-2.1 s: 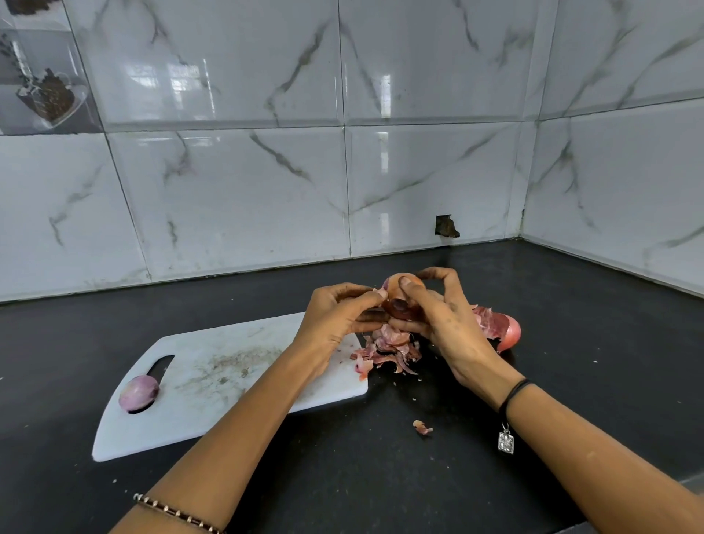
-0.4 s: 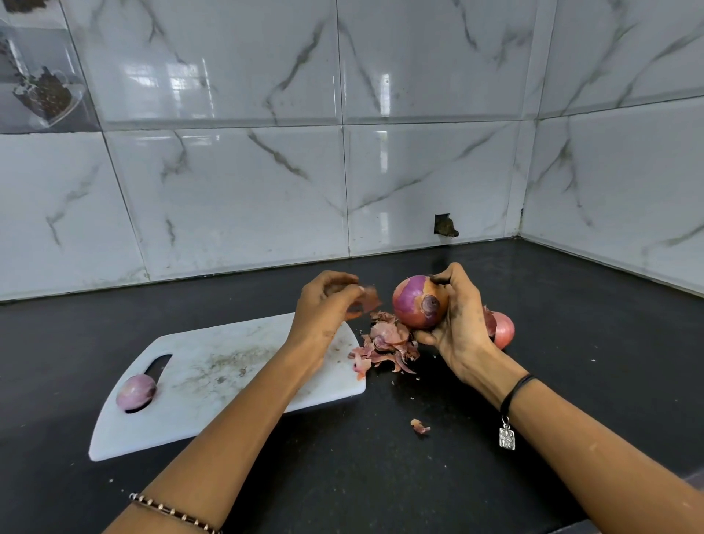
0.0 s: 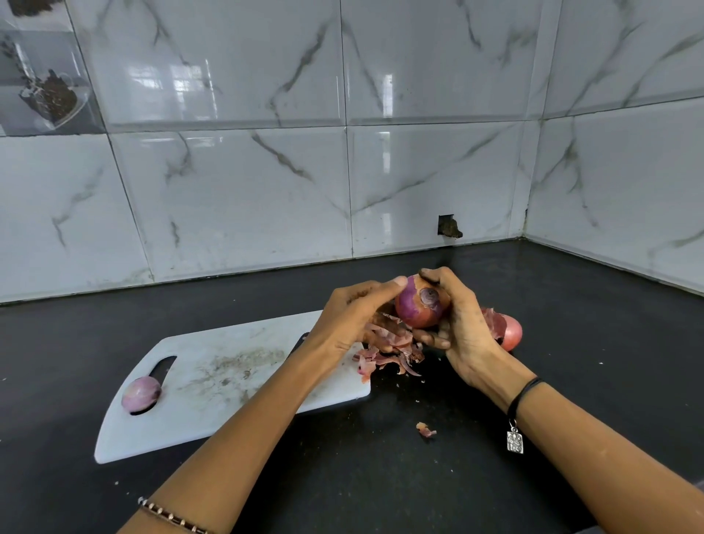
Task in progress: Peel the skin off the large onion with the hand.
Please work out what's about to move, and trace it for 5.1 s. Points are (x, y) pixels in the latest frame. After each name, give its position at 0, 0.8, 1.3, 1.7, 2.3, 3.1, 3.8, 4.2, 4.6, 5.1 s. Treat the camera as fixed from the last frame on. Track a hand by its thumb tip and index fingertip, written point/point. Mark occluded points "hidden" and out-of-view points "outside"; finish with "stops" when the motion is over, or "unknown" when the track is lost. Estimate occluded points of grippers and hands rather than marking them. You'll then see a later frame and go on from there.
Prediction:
left hand: (404, 283)/(408, 299) (393, 315)/(394, 316) (434, 333)/(404, 272) (424, 325)/(402, 286) (422, 326)/(398, 286) (420, 329)/(402, 290) (421, 328)/(401, 288) (419, 326)/(401, 300) (422, 326)/(400, 291) (421, 326)/(401, 293)

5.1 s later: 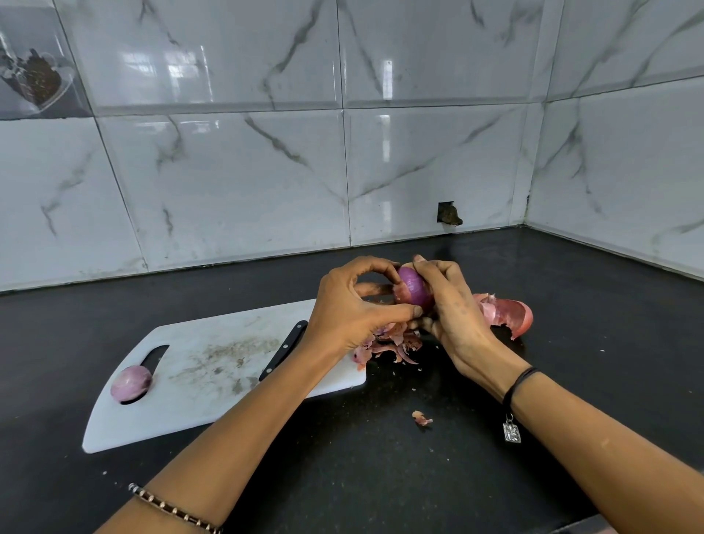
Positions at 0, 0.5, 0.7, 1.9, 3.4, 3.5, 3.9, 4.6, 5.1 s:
large red onion: (414, 286) (414, 283) (418, 285) (420, 281) (422, 290) (422, 290) (419, 289) (419, 292) (429, 282)
left hand: (418, 313)/(397, 279) (420, 310)/(399, 277) (412, 297)/(400, 279) (425, 296)/(408, 258) (437, 316)/(410, 295) (438, 314)/(406, 295) (440, 314)/(417, 270) (439, 314)/(417, 276) (446, 302)/(428, 253)
right hand: (416, 256)/(415, 265) (419, 255)/(418, 263) (426, 250)/(419, 265) (422, 252)/(404, 274) (426, 260)/(401, 281) (427, 260)/(402, 280) (427, 260)/(403, 282) (423, 271)/(408, 297) (436, 263)/(418, 289)

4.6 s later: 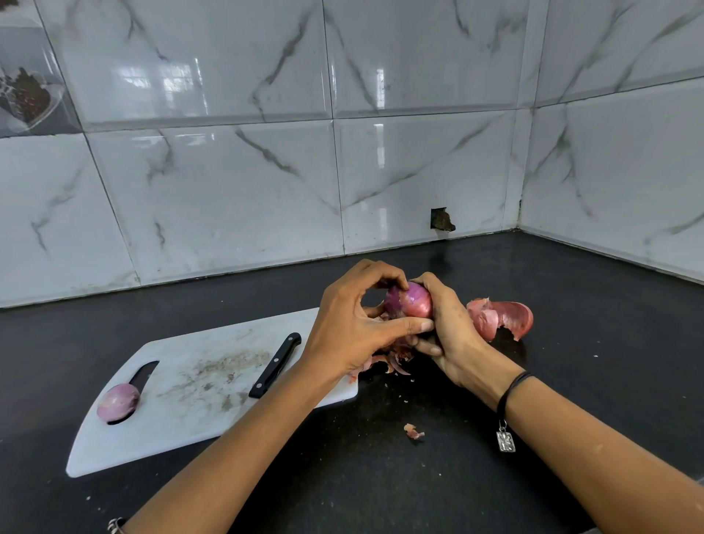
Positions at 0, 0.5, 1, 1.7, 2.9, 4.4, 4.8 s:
large red onion: (409, 302) (419, 292) (432, 292) (425, 286) (398, 283) (401, 291) (401, 292)
left hand: (429, 323)/(406, 286) (436, 312)/(417, 263) (421, 304)/(421, 277) (440, 299)/(415, 281) (379, 261)/(394, 258) (413, 316)/(389, 295) (416, 314)/(393, 281)
right hand: (413, 280)/(399, 307) (426, 272)/(408, 298) (435, 268)/(407, 288) (440, 266)/(403, 288) (412, 258)/(400, 274) (415, 267)/(392, 274) (416, 266)/(394, 276)

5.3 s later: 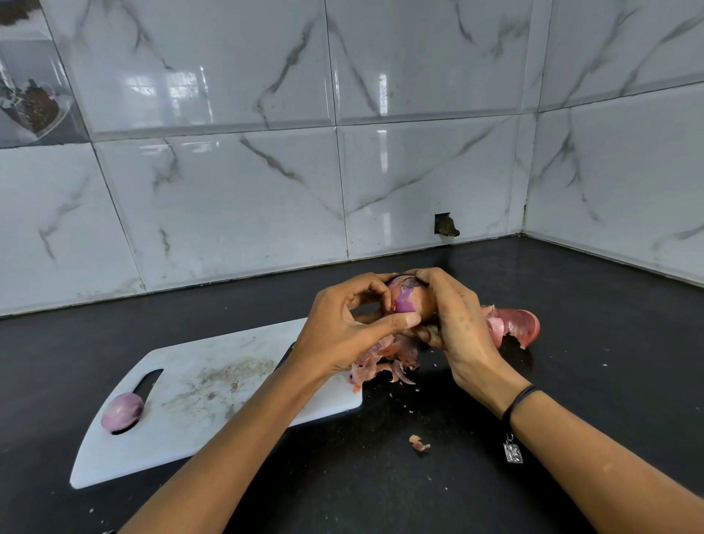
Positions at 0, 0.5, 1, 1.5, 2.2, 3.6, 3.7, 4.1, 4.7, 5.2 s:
left hand: (414, 320)/(389, 312) (383, 296)/(385, 277) (385, 297)/(391, 282) (396, 307)/(387, 288) (376, 306)/(383, 288) (393, 316)/(386, 301) (390, 312)/(388, 304) (382, 304)/(383, 303) (392, 304)/(397, 276) (386, 286)/(389, 281)
right hand: (421, 272)/(400, 286) (419, 274)/(401, 282) (416, 275)/(399, 284) (414, 277)/(396, 288) (408, 282)/(391, 291) (420, 276)/(402, 289) (420, 275)/(401, 288) (419, 274)/(405, 289) (424, 274)/(407, 290) (430, 275)/(412, 283)

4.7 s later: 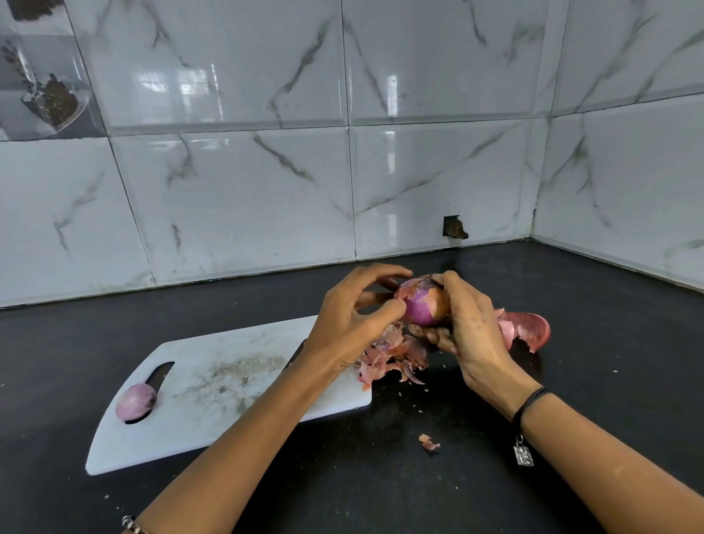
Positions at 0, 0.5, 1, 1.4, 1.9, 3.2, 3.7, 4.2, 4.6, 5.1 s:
large red onion: (424, 302) (427, 297) (442, 292) (426, 303) (431, 305) (431, 309) (440, 309) (418, 313) (399, 320) (375, 310)
left hand: (404, 303)/(409, 276) (398, 286)/(400, 281) (400, 310)/(401, 296) (432, 321)/(427, 284) (431, 320)/(419, 302) (439, 326)/(425, 298) (449, 336)/(428, 318) (400, 281)/(405, 285) (384, 272)/(403, 305) (340, 257)/(369, 299)
right hand: (435, 275)/(417, 290) (442, 276)/(423, 283) (457, 284)/(440, 289) (434, 278)/(420, 305) (437, 274)/(411, 304) (438, 278)/(414, 303) (444, 284)/(431, 308) (434, 269)/(415, 296) (411, 273)/(410, 307) (373, 311)/(372, 300)

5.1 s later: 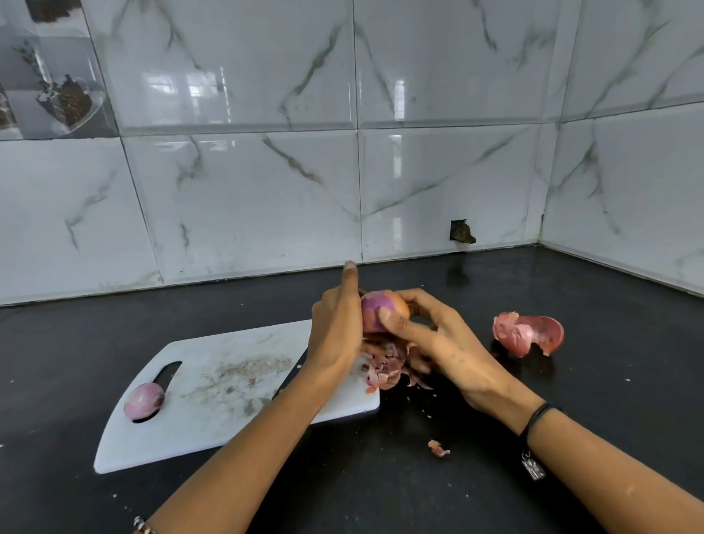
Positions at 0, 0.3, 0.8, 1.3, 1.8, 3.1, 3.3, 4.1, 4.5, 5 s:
large red onion: (384, 313) (411, 285) (408, 290) (411, 291) (407, 292) (405, 296) stops
left hand: (350, 259)/(378, 301) (421, 283)/(407, 260) (413, 311)/(401, 275) (415, 312)/(397, 305) (414, 312)/(397, 282) (414, 313)/(395, 284) (415, 312)/(395, 281) (418, 309)/(392, 276) (412, 305)/(398, 280) (390, 300)/(395, 291)
right hand: (382, 314)/(381, 303) (425, 273)/(405, 293) (415, 286)/(406, 284) (416, 285)/(406, 285) (415, 286)/(403, 287) (412, 288)/(402, 292) (413, 287)/(403, 293) (414, 285)/(406, 292) (416, 284)/(408, 289) (410, 292)/(405, 291)

